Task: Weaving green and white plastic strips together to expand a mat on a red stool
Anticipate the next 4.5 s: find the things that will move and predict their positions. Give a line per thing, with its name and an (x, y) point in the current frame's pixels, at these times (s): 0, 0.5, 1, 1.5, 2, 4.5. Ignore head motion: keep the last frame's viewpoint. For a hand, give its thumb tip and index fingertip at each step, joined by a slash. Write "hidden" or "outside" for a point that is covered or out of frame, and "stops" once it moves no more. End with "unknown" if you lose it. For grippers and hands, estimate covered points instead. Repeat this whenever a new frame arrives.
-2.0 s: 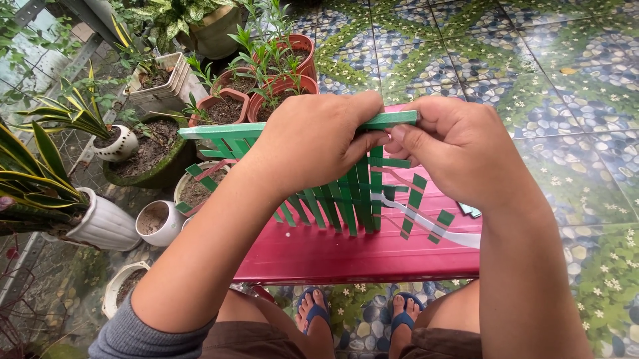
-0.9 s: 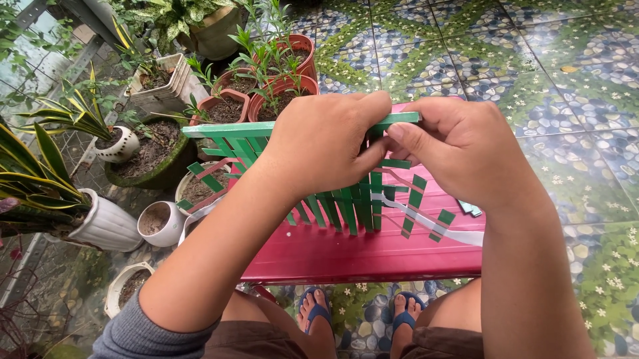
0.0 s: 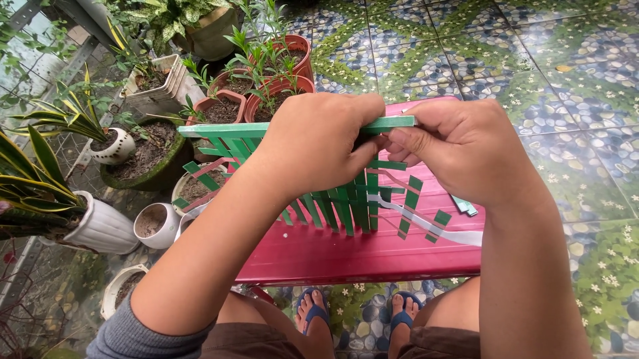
green woven plastic strip mat: (321, 189) (324, 189) (324, 192) (316, 175) (311, 174) (306, 170)
left hand: (375, 141)/(358, 130) (379, 140)/(359, 130) (382, 155)/(365, 126) (305, 159)/(289, 112) (291, 153)/(280, 117) (293, 155)/(272, 127)
right hand: (390, 136)/(387, 135) (398, 139)/(395, 149) (395, 144)/(399, 160) (379, 138)/(365, 118) (384, 139)/(368, 117) unknown

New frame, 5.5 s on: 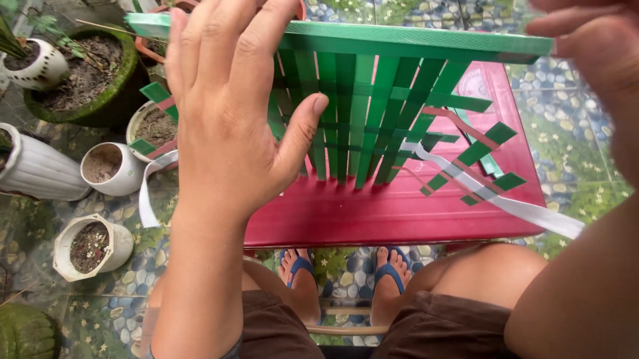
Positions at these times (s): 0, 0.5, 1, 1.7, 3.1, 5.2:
green woven plastic strip mat: (339, 105) (330, 107) (328, 110) (335, 108) (299, 75) (354, 147)
left hand: (320, 89)/(290, 6) (117, 31)/outside (144, 42)/(154, 22) (238, 64)/(237, 20) (179, 57)/(190, 63) (207, 288)/(209, 291)
right hand: (561, 31)/(532, 18) (492, 53)/(486, 17) (495, 53)/(486, 20) (483, 55)/(476, 23) outside unknown

